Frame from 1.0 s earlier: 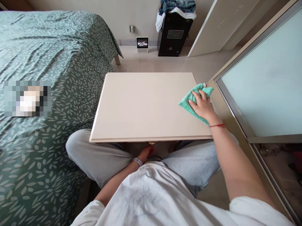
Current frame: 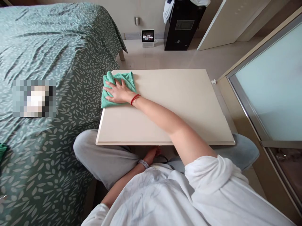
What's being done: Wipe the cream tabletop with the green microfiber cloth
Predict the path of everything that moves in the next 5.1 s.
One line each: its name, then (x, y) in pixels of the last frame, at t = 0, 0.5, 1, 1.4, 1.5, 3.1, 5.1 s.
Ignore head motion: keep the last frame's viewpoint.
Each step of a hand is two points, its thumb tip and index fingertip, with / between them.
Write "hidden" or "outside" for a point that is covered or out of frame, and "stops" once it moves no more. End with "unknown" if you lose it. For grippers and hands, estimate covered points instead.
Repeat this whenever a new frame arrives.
green microfiber cloth: (118, 88) (184, 80) (186, 91) (114, 107) (108, 119) (121, 120) (190, 132)
right hand: (107, 97)/(104, 88) (173, 82)/(173, 74) (173, 89)/(179, 82) (103, 114)/(101, 104) (95, 129)/(93, 121) (112, 129)/(105, 118) (176, 139)/(173, 124)

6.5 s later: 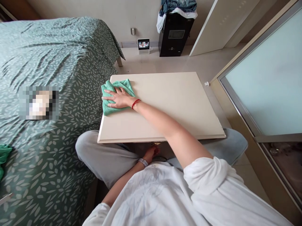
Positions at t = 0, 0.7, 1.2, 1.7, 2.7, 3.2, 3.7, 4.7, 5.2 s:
green microfiber cloth: (117, 96) (199, 92) (164, 97) (110, 123) (165, 115) (109, 130) (178, 126) (162, 76) (110, 104)
right hand: (110, 106)/(103, 99) (191, 89)/(192, 84) (152, 100)/(156, 90) (104, 134)/(95, 127) (149, 117)/(152, 106) (101, 140)/(93, 134) (166, 132)/(162, 120) (150, 78)/(153, 71) (100, 113)/(97, 105)

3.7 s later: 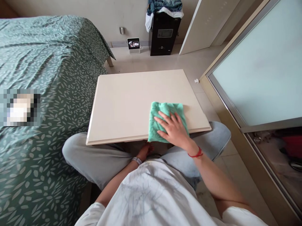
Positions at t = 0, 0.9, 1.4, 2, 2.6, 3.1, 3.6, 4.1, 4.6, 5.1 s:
green microfiber cloth: (168, 122) (151, 75) (99, 105) (177, 81) (146, 91) (108, 112) (186, 95) (127, 107) (133, 110) (195, 114)
right hand: (156, 129)/(153, 118) (139, 77)/(142, 70) (89, 114)/(86, 107) (166, 81)/(167, 76) (133, 95)/(136, 86) (101, 120)/(94, 112) (176, 94)/(178, 88) (116, 113)/(117, 102) (124, 117)/(120, 107) (183, 111)/(189, 103)

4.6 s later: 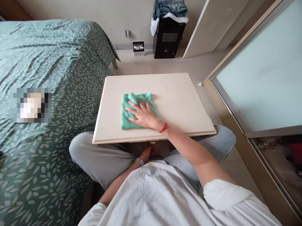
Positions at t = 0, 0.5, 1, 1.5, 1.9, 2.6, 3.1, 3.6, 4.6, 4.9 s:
green microfiber cloth: (138, 110) (199, 117) (118, 126) (135, 124) (199, 114) (130, 112) (123, 104) (188, 99) (121, 90) (174, 84)
right hand: (129, 118)/(125, 108) (188, 113)/(193, 106) (105, 135)/(106, 120) (126, 133)/(120, 122) (191, 117)/(191, 106) (117, 123)/(115, 108) (112, 110)/(110, 99) (180, 95)/(182, 88) (112, 94)/(110, 85) (165, 82)/(166, 75)

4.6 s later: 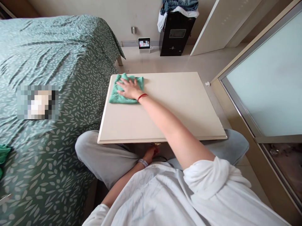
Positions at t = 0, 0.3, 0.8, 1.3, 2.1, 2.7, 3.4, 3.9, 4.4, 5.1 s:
green microfiber cloth: (126, 89) (182, 83) (185, 78) (123, 90) (138, 90) (145, 110) (152, 92) (155, 82) (167, 129) (168, 79)
right hand: (118, 92)/(116, 83) (172, 81)/(173, 74) (174, 73)/(177, 71) (110, 95)/(111, 86) (130, 94)/(124, 86) (139, 115)/(130, 106) (145, 96)/(139, 87) (147, 85)/(146, 76) (162, 140)/(151, 128) (159, 79)/(159, 72)

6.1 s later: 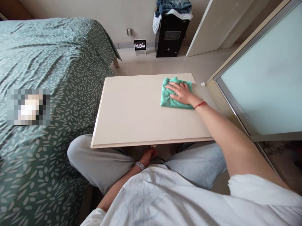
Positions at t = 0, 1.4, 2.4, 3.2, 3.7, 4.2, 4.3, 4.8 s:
green microfiber cloth: (177, 93) (185, 89) (110, 112) (182, 84) (112, 113) (159, 94) (175, 94) (156, 104)
right hand: (169, 95)/(165, 88) (178, 86)/(178, 80) (102, 119)/(94, 112) (172, 82)/(174, 76) (106, 119)/(98, 110) (150, 95)/(148, 87) (166, 94)/(165, 85) (146, 104)/(148, 94)

